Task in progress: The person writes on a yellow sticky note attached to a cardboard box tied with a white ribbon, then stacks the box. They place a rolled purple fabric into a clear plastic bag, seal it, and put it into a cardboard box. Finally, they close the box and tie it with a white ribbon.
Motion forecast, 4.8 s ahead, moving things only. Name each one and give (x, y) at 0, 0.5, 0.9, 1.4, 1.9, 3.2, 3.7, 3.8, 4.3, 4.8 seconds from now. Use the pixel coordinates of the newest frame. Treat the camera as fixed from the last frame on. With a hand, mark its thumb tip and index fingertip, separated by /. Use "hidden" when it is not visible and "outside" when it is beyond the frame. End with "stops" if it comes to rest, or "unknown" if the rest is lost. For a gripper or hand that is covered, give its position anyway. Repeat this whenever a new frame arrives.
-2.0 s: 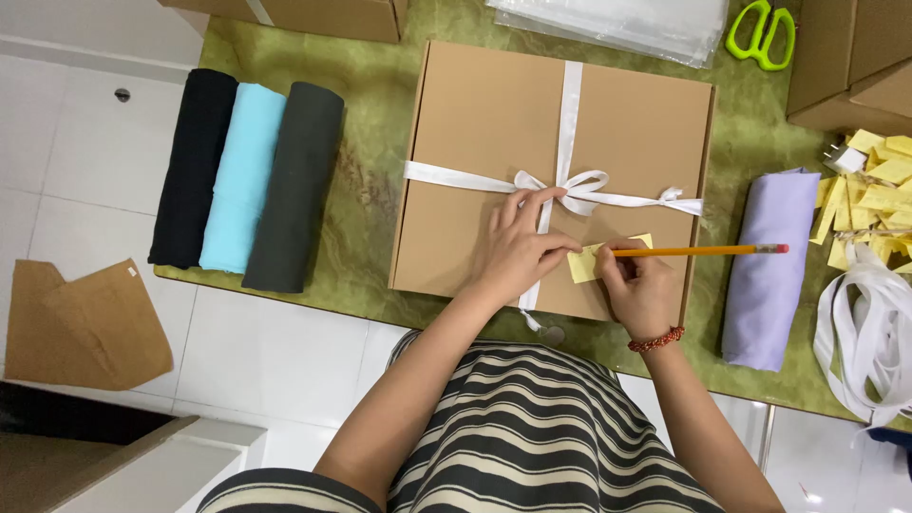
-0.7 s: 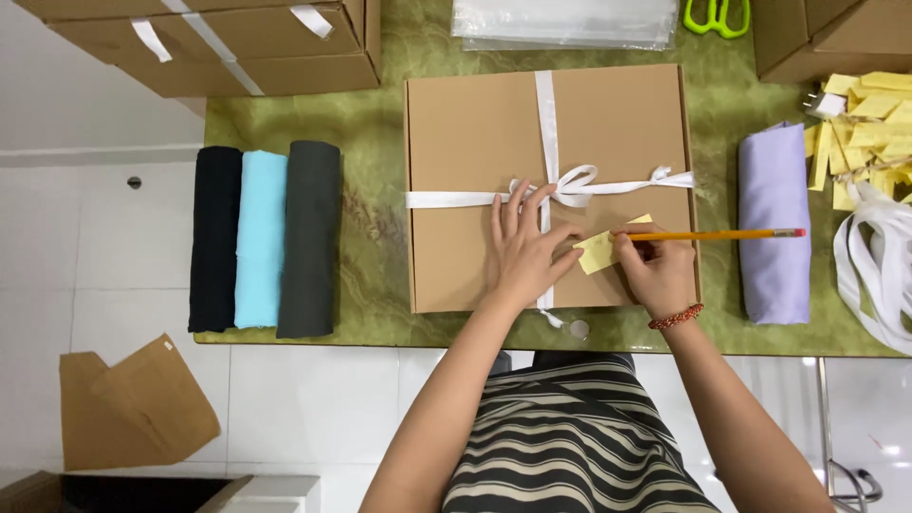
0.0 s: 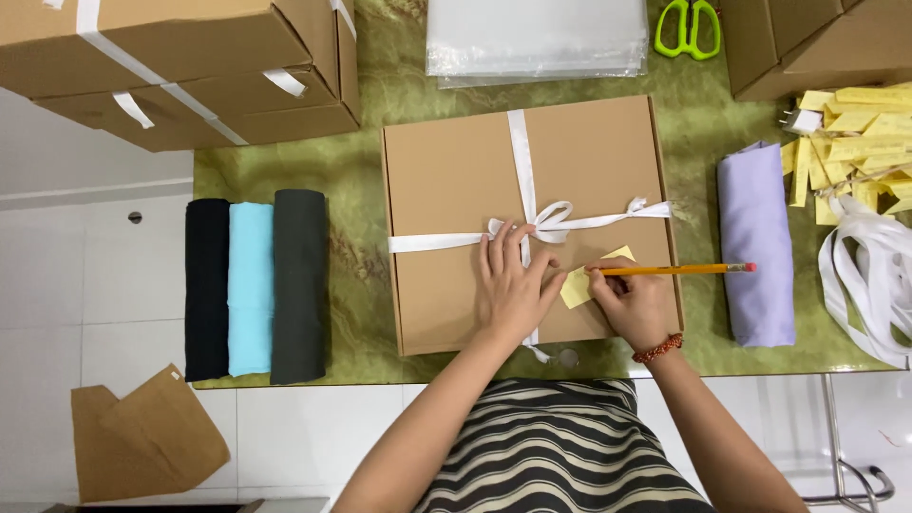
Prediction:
orange pencil: (670, 269) (677, 266) (683, 261) (688, 263) (690, 261) (696, 256) stops
right hand: (596, 275)/(590, 271) (600, 274)/(594, 270) (604, 270)/(597, 267) (608, 268)/(601, 267) (609, 267)/(603, 265) (612, 261)/(608, 261) (617, 258)/(611, 260) stops

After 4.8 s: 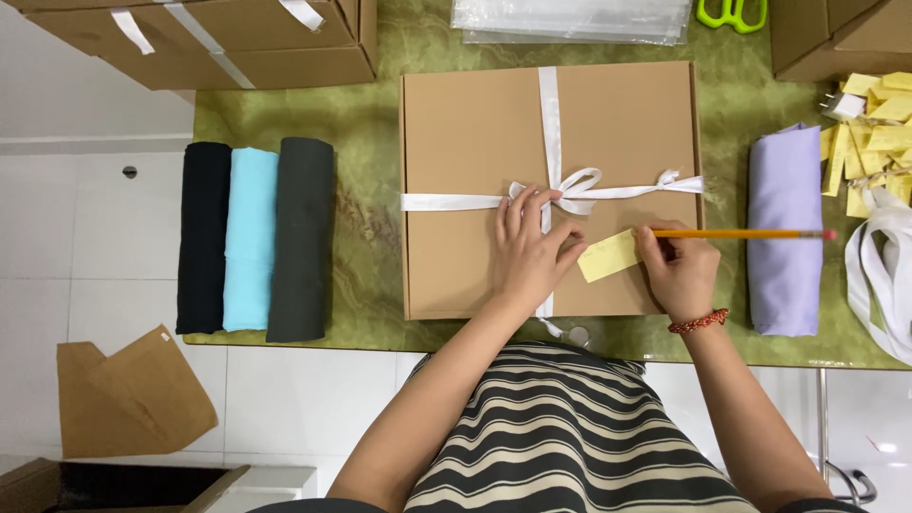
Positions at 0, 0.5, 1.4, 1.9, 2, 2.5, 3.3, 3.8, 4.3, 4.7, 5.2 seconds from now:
orange pencil: (735, 234) (740, 234) (756, 222) (757, 226) (760, 225) (760, 229) (757, 229) (691, 235) (688, 248) (686, 238) (689, 228)
right hand: (644, 230)/(642, 229) (651, 228)/(647, 229) (660, 223)/(654, 224) (662, 223)/(657, 223) (666, 220)/(660, 220) (668, 219)/(663, 219) (650, 226)/(649, 228) (605, 249)/(601, 252) (600, 252)/(595, 255) (604, 251)/(599, 256) (611, 249)/(608, 252)

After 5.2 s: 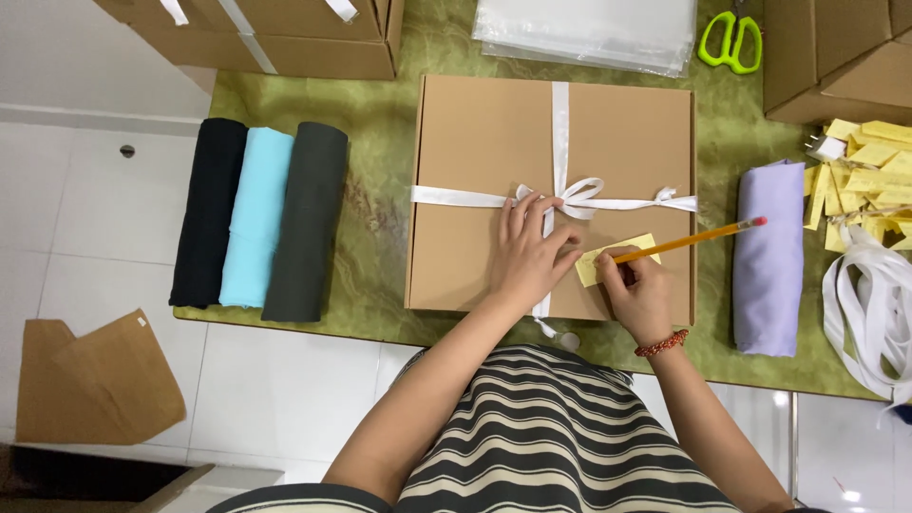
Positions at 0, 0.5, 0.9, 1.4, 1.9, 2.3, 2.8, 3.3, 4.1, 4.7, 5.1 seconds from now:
orange pencil: (681, 242) (782, 255) (691, 250) (681, 255) (694, 249) (696, 242) (699, 241) (697, 240) (708, 247) (707, 249) (718, 247)
right hand: (606, 258)/(604, 260) (666, 230)/(671, 220) (611, 251)/(609, 257) (612, 255)/(609, 263) (616, 251)/(612, 253) (617, 251)/(612, 258) (624, 250)/(622, 254) (626, 256)/(624, 259) (630, 245)/(627, 249) stops

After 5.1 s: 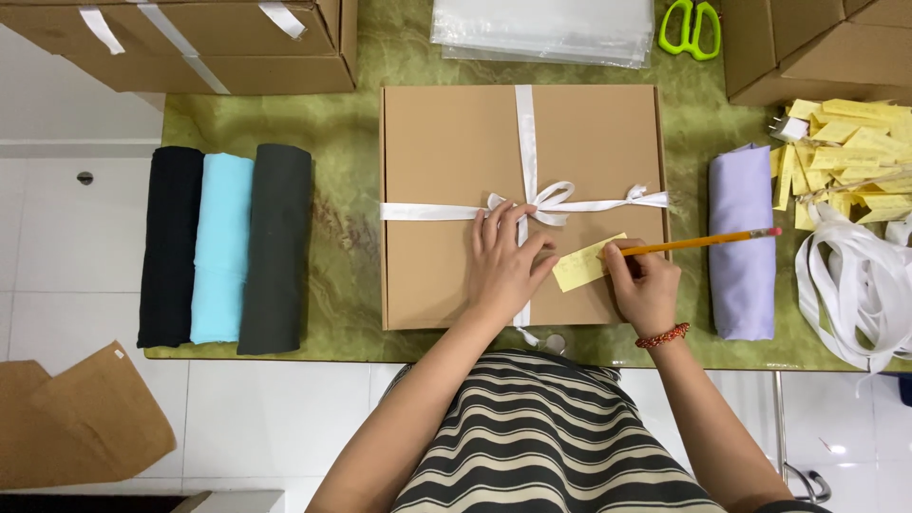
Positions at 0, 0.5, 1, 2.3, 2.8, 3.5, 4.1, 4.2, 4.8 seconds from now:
orange pencil: (691, 242) (692, 249) (696, 242) (706, 238) (705, 234) (803, 196) (788, 219) (776, 212) (779, 218)
yellow sticky note: (591, 262) (593, 260) (592, 261) (589, 264) (593, 263) (619, 260) stops
left hand: (554, 261)/(545, 248) (555, 260)/(546, 247) (555, 260)/(545, 247) (554, 261)/(544, 247) (553, 261)/(543, 247) (572, 272)/(555, 254) (572, 275)/(556, 262) (572, 273)/(557, 262) (566, 260)/(553, 257)
right hand: (610, 246)/(607, 248) (613, 243)/(609, 251) (619, 243)/(616, 244) (623, 239)/(621, 242) (630, 239)/(630, 244) (746, 225)/(714, 244) (784, 252)/(784, 268) (777, 244)/(784, 253) (633, 240)/(629, 225)

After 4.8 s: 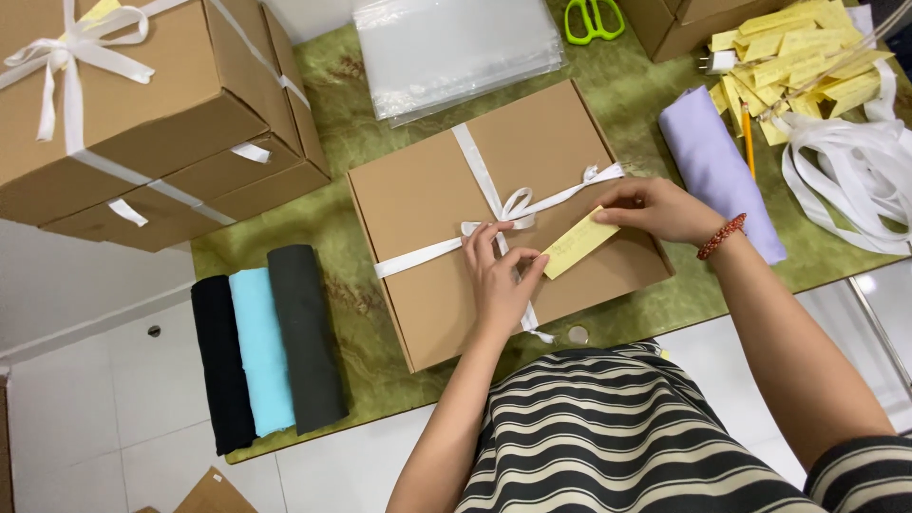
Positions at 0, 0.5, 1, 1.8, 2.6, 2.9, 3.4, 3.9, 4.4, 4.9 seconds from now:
yellow sticky note: (580, 242) (560, 138) (521, 183) (505, 190) outside stops
cardboard box tied with white ribbon: (507, 222) (507, 222) (507, 222) (507, 222) (507, 222) (502, 223) (511, 221) (516, 137) (202, 10) (0, 32)
left hand: (546, 258)/(534, 259) (479, 189)/(474, 177) (483, 185)/(466, 170) (483, 199)/(439, 163) (414, 213)/(386, 191) (404, 291)/(378, 292) (392, 299)/(388, 304) (312, 267)/(345, 234) outside outside
right hand: (598, 218)/(591, 206) (585, 121)/(589, 112) (535, 159)/(536, 151) (500, 184)/(515, 137) (625, 190)/(637, 160) (641, 234)/(644, 239) (655, 233)/(647, 227) (705, 166)/(674, 147) (457, 41)/(439, 12) (173, 19)/(207, 39)

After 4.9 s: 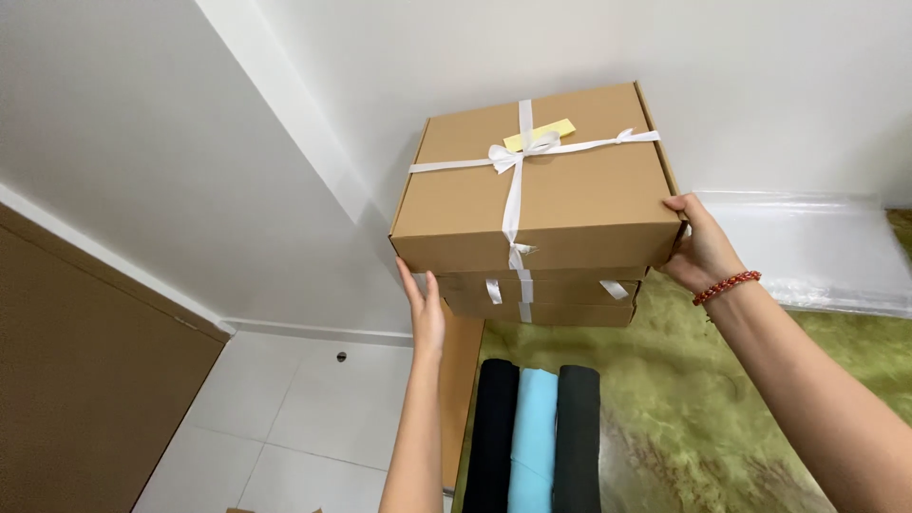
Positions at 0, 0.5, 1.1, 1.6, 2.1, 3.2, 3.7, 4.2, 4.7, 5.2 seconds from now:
left hand: (427, 270)/(398, 257) (477, 258)/(433, 238) (542, 279)/(490, 254) (692, 457)/(664, 404) (715, 445)/(684, 402) (736, 443)/(697, 406) (759, 434)/(743, 407) (768, 365)/(749, 339) (709, 297)/(691, 293) (701, 293)/(689, 294)
right hand: (666, 201)/(657, 212) (644, 191)/(646, 181) (616, 260)/(642, 230) (722, 432)/(734, 385) (853, 474)/(886, 438) outside (903, 426)/outside (891, 351)/outside (882, 319)/(910, 303) (881, 320)/(911, 300)

